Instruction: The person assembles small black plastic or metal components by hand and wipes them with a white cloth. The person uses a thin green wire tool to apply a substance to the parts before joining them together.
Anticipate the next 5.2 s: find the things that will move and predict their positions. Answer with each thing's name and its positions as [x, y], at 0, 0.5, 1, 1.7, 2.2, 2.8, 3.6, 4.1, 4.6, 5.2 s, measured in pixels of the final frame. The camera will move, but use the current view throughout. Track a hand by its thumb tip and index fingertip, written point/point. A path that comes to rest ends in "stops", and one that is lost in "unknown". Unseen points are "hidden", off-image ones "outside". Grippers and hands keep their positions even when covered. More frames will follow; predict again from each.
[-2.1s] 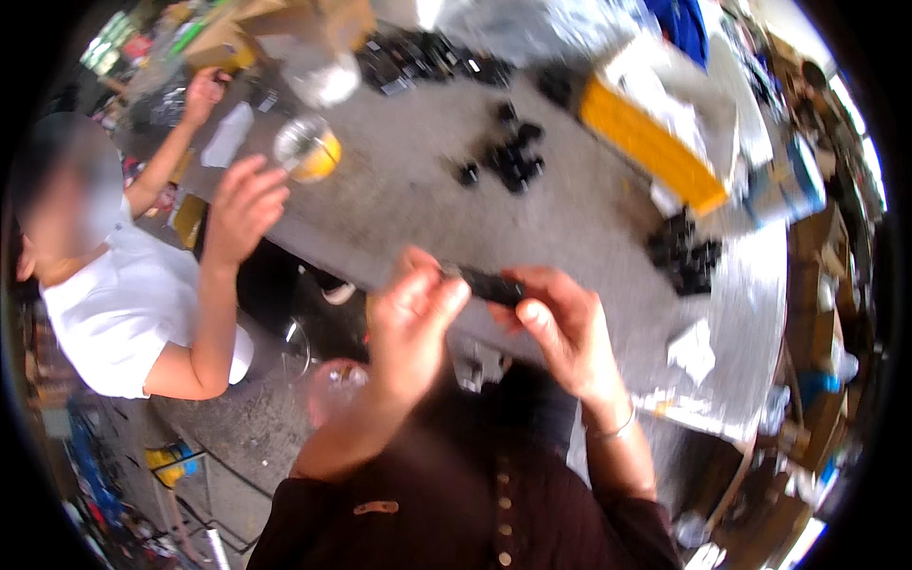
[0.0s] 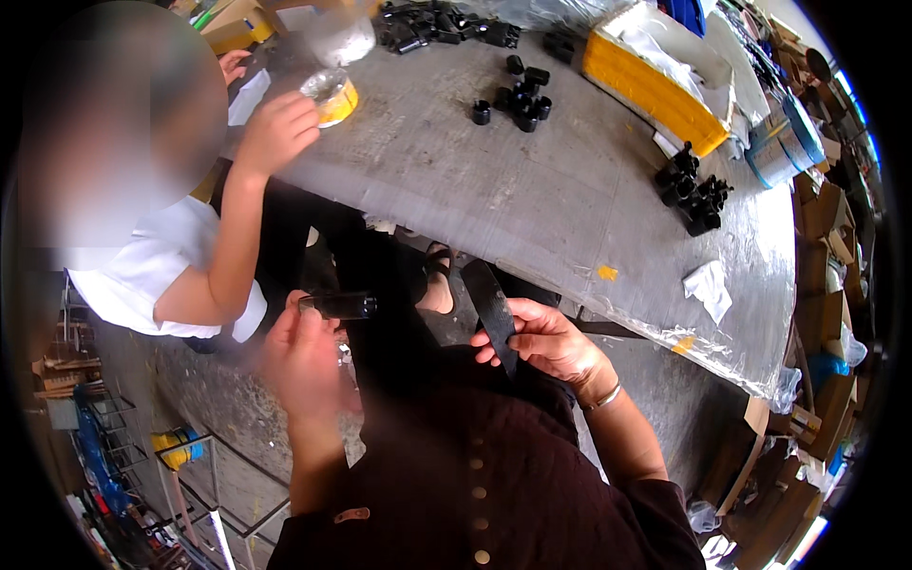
black cylindrical part with metal end: [342, 305] [321, 322] [322, 326] [347, 309] [366, 303] [389, 293] [448, 280] [456, 265] stops
left hand: [307, 309]/[322, 301] [294, 326]/[304, 323] [298, 333]/[304, 325] [319, 318]/[325, 308] [334, 308]/[345, 297] [351, 294]/[366, 270] [419, 285]/[420, 289] [431, 270]/[433, 281] [432, 269]/[427, 288] [431, 265]/[418, 286]
right hand: [515, 348]/[485, 307] [483, 295]/[460, 286] [481, 300]/[462, 281] [507, 316]/[492, 282] [532, 325]/[522, 311] [609, 387]/[602, 392] [605, 402]/[603, 389] [602, 404]/[600, 390] [605, 398]/[607, 374] [609, 394]/[609, 372]

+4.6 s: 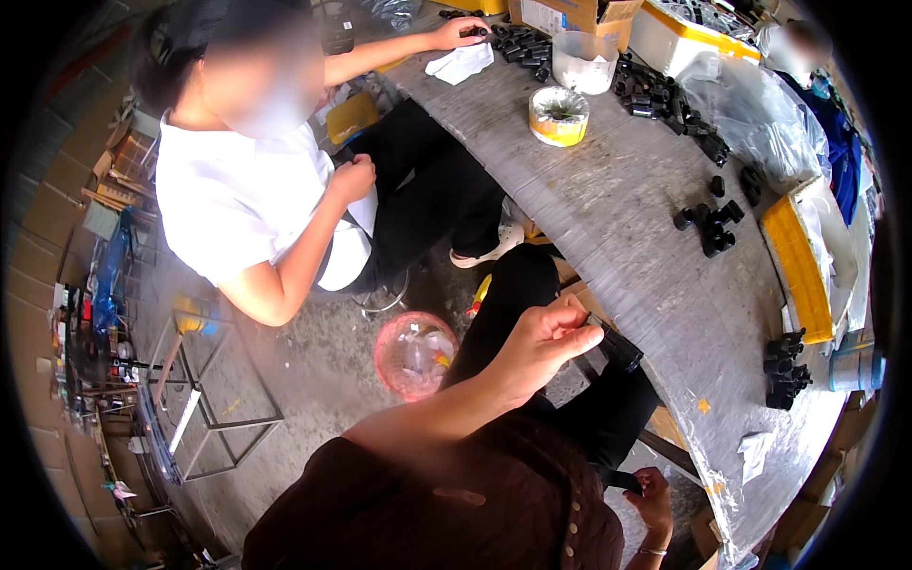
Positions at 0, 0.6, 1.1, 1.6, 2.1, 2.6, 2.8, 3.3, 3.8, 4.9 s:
black cylindrical part with metal end: [616, 345] [615, 338] [615, 335] [621, 332] [631, 329] [630, 326] [629, 327] [434, 228] [399, 211] [676, 275]
left hand: [598, 335]/[583, 347] [597, 330]/[576, 341] [598, 328]/[582, 340] [602, 325]/[593, 337] [610, 324]/[603, 331] [610, 321]/[609, 325] [609, 322]/[607, 325] [415, 227]/[418, 226] [391, 215]/[392, 215] [649, 262]/[663, 263]
right hand: [622, 497]/[635, 478] [626, 495]/[638, 478] [626, 494]/[634, 479] [625, 493]/[630, 479] [624, 490]/[627, 475] [626, 490]/[628, 477] [626, 490]/[628, 478] [628, 488]/[630, 478] [621, 505]/[624, 496] [620, 508]/[622, 500]

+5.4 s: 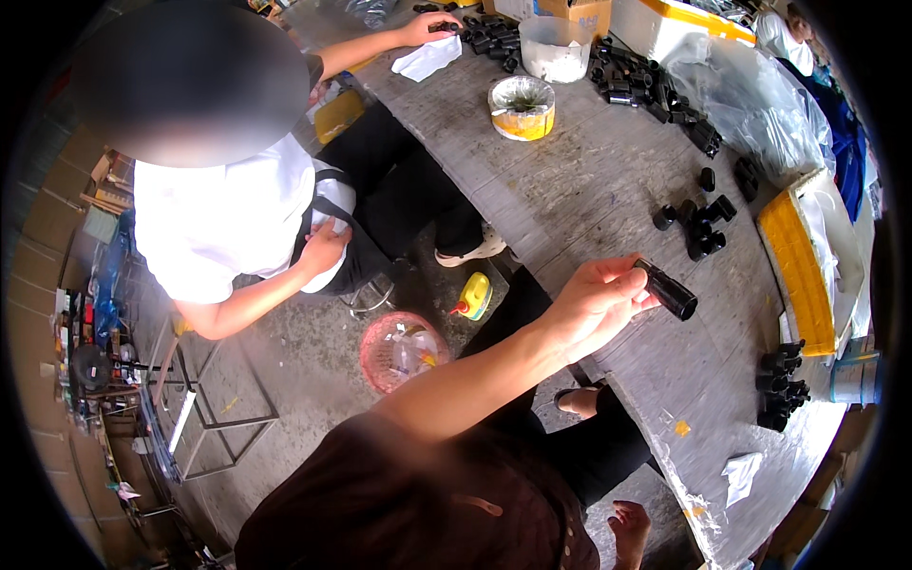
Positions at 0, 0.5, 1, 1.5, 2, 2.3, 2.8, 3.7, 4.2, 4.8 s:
black cylindrical part with metal end: [665, 289] [659, 291] [368, 368] [268, 411] [265, 397] [275, 391] [281, 386] [286, 387] [300, 377] [454, 337]
left hand: [637, 276]/[648, 282] [623, 279]/[637, 281] [345, 336]/[365, 353] [251, 405]/[272, 411] [253, 393]/[266, 398] [260, 386]/[276, 394] [268, 379]/[284, 388] [274, 378]/[287, 389] [289, 361]/[302, 375] [425, 313]/[439, 334]
right hand: [609, 524]/[621, 505] [594, 499]/[597, 483] [461, 291]/[454, 281] [344, 182]/[338, 177] [294, 226]/[293, 209] [298, 217]/[295, 205] [290, 218]/[288, 201] [290, 223]/[291, 216] [326, 227]/[324, 209] [509, 395]/[511, 375]

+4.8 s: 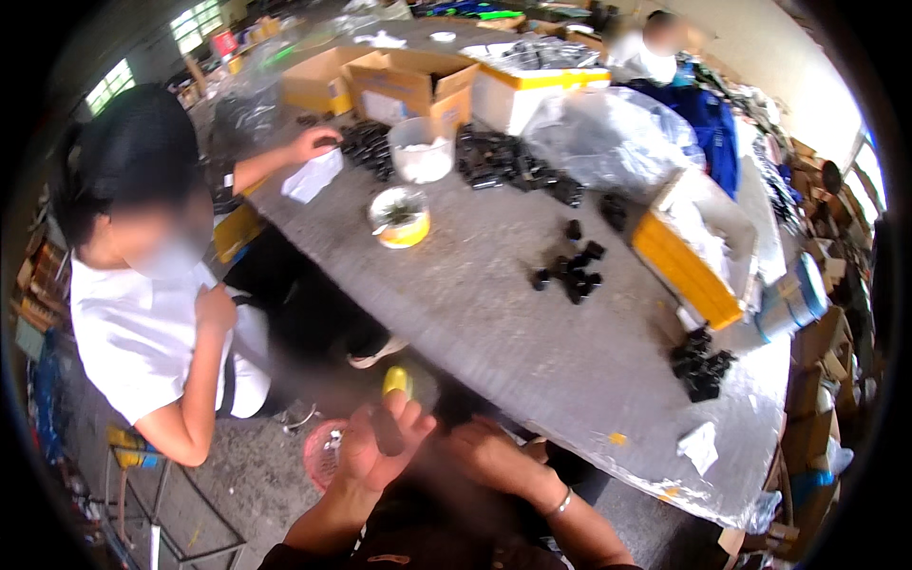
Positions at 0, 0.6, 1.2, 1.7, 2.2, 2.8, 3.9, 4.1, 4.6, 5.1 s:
black cylindrical part with metal end: [386, 430] [436, 446] [477, 389] [550, 326] [551, 324] [552, 325] [546, 353] [541, 356] [547, 366] [550, 369]
left hand: [356, 417]/[373, 431] [413, 432]/[424, 447] [448, 383]/[459, 394] [516, 335]/[522, 339] [522, 324]/[537, 315] [525, 323]/[538, 315] [527, 355]/[523, 365] [523, 357]/[513, 371] [522, 360]/[515, 374] [528, 365]/[519, 377]
right hand: [452, 465]/[447, 448] [599, 483]/[608, 479] [586, 454]/[595, 450] [608, 436]/[614, 430] [599, 429]/[608, 426] [597, 427]/[605, 424] [570, 389]/[595, 356] [562, 388]/[581, 358] [566, 390]/[580, 368] [567, 395]/[583, 372]

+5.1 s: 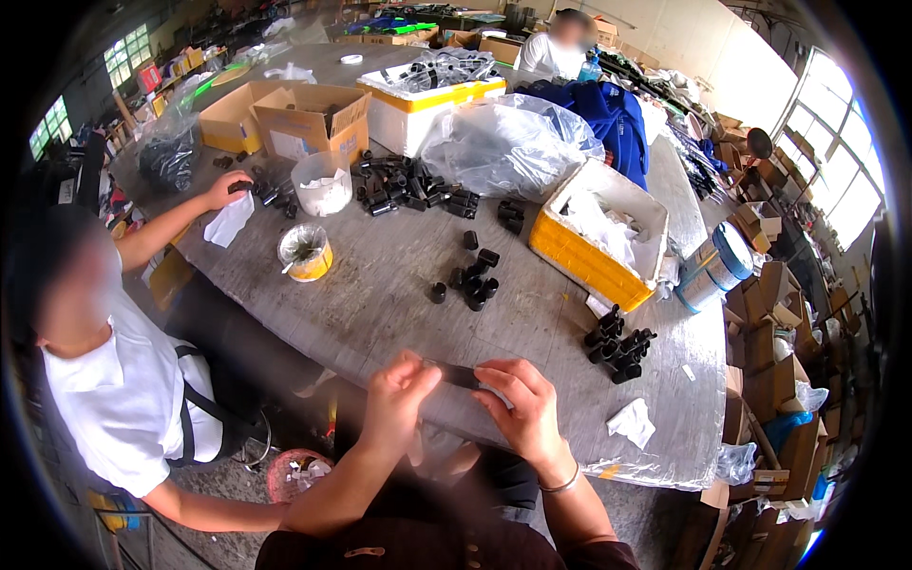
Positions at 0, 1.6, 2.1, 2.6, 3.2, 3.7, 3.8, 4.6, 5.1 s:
black cylindrical part with metal end: [456, 375] [455, 371] [458, 374] [455, 379] [363, 382] [314, 442] [299, 456] [286, 482] [298, 480]
left hand: [436, 373]/[431, 386] [445, 379]/[441, 371] [438, 391]/[433, 379] [438, 385]/[428, 381] [333, 385]/[348, 372] [283, 448]/[305, 432] [268, 461]/[290, 447] [257, 478]/[272, 468] [270, 473]/[281, 476]
right hand: [477, 396]/[484, 374] [465, 394]/[469, 373] [470, 391]/[468, 371] [461, 398]/[468, 372] [552, 492]/[552, 482] [509, 507]/[508, 486] [494, 500]/[485, 479] [529, 520]/[530, 496] [536, 466]/[526, 455]

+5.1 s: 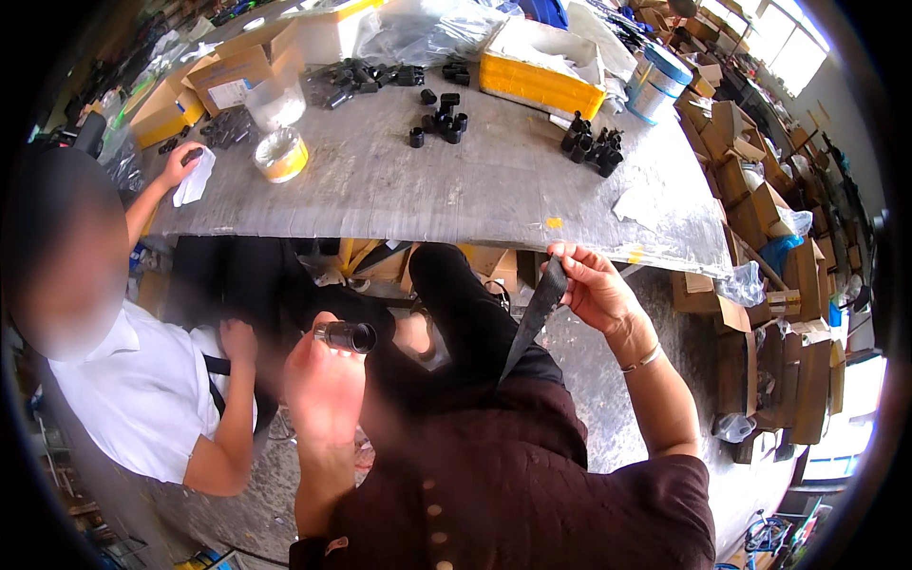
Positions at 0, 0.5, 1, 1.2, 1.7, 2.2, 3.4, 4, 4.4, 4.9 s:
black cylindrical part with metal end: [346, 336] [362, 333] [351, 339] [369, 324] [491, 297] [559, 310] [562, 313] [540, 307] [523, 280] [645, 213]
left hand: [314, 342]/[327, 340] [333, 339]/[347, 344] [321, 348]/[337, 341] [341, 330]/[355, 323] [468, 291]/[475, 299] [533, 296]/[549, 293] [536, 296]/[554, 295] [512, 295]/[531, 291] [507, 271]/[509, 279] [635, 204]/[639, 207]
right hand: [569, 257]/[555, 251] [544, 255]/[533, 249] [588, 307]/[574, 288] [620, 331]/[618, 315] [655, 457]/[659, 472] [653, 483]/[655, 497] [655, 473]/[657, 488] [645, 426]/[659, 434] [630, 372]/[635, 366] [636, 364]/[640, 357]

